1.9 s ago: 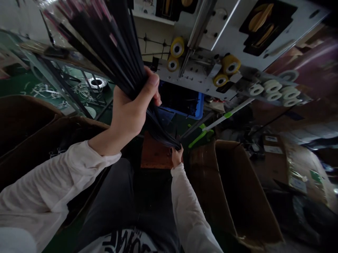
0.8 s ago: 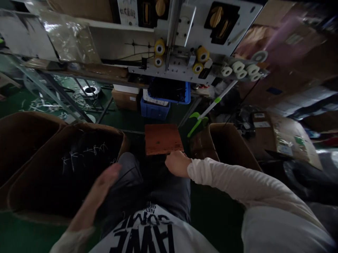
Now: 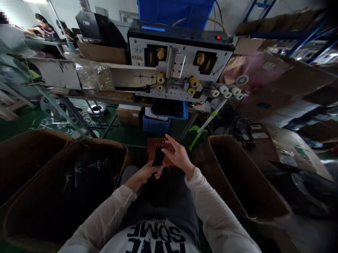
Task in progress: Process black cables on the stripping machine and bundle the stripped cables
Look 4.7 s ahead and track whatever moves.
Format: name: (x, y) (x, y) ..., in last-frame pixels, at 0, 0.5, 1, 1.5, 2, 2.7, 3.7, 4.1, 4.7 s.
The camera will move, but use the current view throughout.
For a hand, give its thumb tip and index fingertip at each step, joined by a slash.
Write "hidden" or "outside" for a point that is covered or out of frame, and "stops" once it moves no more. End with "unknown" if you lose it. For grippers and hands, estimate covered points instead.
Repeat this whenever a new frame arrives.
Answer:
thick bundle of black cables: (154, 171) (153, 169) (155, 172) (154, 121) (157, 90) (181, 88) (132, 110) (122, 129) (145, 199)
left hand: (165, 168)/(164, 167) (163, 170)/(163, 168) (164, 166)/(160, 169) (179, 111)/(173, 113) (183, 65)/(184, 68) (193, 72)/(195, 76) (149, 100)/(148, 101) (123, 112)/(120, 115) unknown
right hand: (164, 150)/(166, 135) (161, 151)/(161, 139) (162, 150)/(161, 143) (138, 159)/(141, 154) (156, 153)/(155, 151) (169, 145)/(169, 147) (172, 147)/(171, 148) (174, 147)/(173, 152) (179, 173)/(178, 175)

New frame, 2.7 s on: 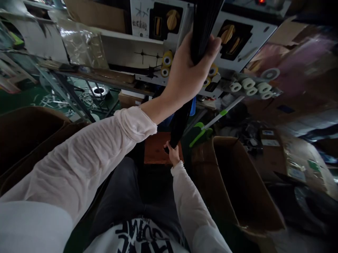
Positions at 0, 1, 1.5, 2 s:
thick bundle of black cables: (192, 74) (127, 96) (112, 120) (130, 201)
left hand: (216, 44)/(219, 50) (144, 85)/(141, 86) (107, 98)/(103, 101) unknown
right hand: (167, 142)/(167, 144) (170, 144)/(170, 145) (172, 145)/(171, 150) (172, 177)/(171, 179)

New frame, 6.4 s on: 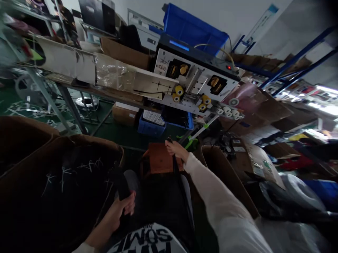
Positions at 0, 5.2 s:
thick bundle of black cables: (125, 202) (161, 188)
small bunch of black cables: (177, 172) (170, 161)
left hand: (135, 192)/(135, 196) (163, 177)/(162, 191)
right hand: (166, 140)/(169, 145) (205, 109)/(201, 104)

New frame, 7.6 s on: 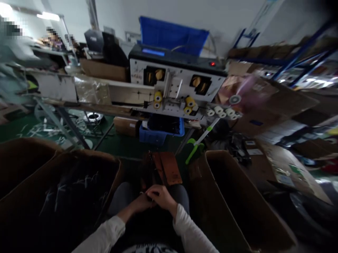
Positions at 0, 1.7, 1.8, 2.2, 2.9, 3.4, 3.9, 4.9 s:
thick bundle of black cables: (147, 208) hidden hidden (152, 202) (148, 210) (149, 209) (148, 208) (149, 207)
white tie wire: (145, 194) (160, 179) (161, 179) (159, 181) (153, 184) (157, 181) (161, 188) (149, 190)
left hand: (158, 203)/(157, 199) (204, 42)/(193, 50) (201, 43)/(194, 51) (145, 188)/(149, 187) (147, 191)/(149, 191) (147, 189)/(147, 191) (141, 189)/(141, 192) (148, 191)/(149, 191)
right hand: (148, 192)/(146, 195) (148, 192)/(149, 194) (149, 192)/(149, 193) (149, 190)/(149, 191) (149, 190)/(151, 191) (150, 190)/(151, 192) (154, 191)/(157, 193) (151, 191)/(150, 189)

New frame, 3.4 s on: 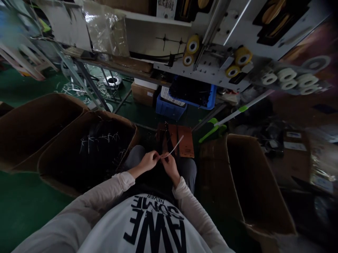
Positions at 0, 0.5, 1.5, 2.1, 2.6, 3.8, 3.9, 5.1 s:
thick bundle of black cables: (160, 173) (159, 171) (160, 171) (159, 171) (160, 177) (97, 143) stops
white tie wire: (170, 152) (173, 158) (162, 157) (161, 157) (160, 164) (101, 127) (95, 127) (93, 136)
left hand: (159, 156)/(159, 158) (154, 155)/(153, 157) (160, 158)/(160, 158) (159, 156)/(161, 156) (160, 161)/(161, 163) (101, 173)/(100, 177) (99, 171)/(97, 175) unknown
right hand: (162, 157)/(162, 159) (166, 159)/(168, 161) (162, 158)/(162, 157) (163, 156)/(161, 159) (163, 161)/(165, 163) (93, 107)/(98, 105) (103, 105)/(108, 98) (171, 136)/(171, 137)

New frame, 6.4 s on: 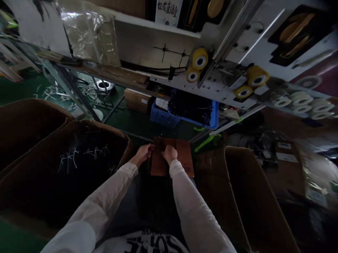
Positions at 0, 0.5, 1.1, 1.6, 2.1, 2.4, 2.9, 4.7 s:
small bunch of black cables: (164, 159) (164, 160) (163, 165) (160, 166) (151, 172) (144, 175) (149, 180) (210, 114)
single black cable: (175, 146) (175, 146) (175, 146) (175, 146) (175, 146) (176, 158) (163, 172) hidden
left hand: (153, 142)/(154, 147) (161, 137)/(161, 139) (162, 147)/(161, 150) (161, 148)/(162, 148) (147, 146)/(150, 151) (151, 154)/(154, 153) (159, 161)/(158, 160) unknown
right hand: (164, 152)/(165, 149) (163, 152)/(162, 150) (163, 153)/(160, 153) (160, 157)/(157, 155) (163, 159)/(163, 159) (176, 156)/(177, 155) (162, 166)/(162, 167) (175, 162)/(173, 162)

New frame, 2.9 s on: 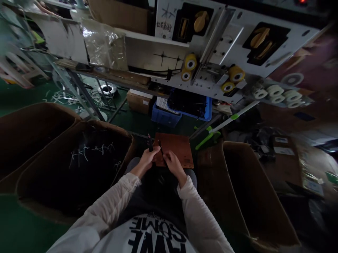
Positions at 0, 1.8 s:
small bunch of black cables: (153, 165) (203, 107)
right hand: (164, 155)/(163, 156) (174, 149)/(173, 150)

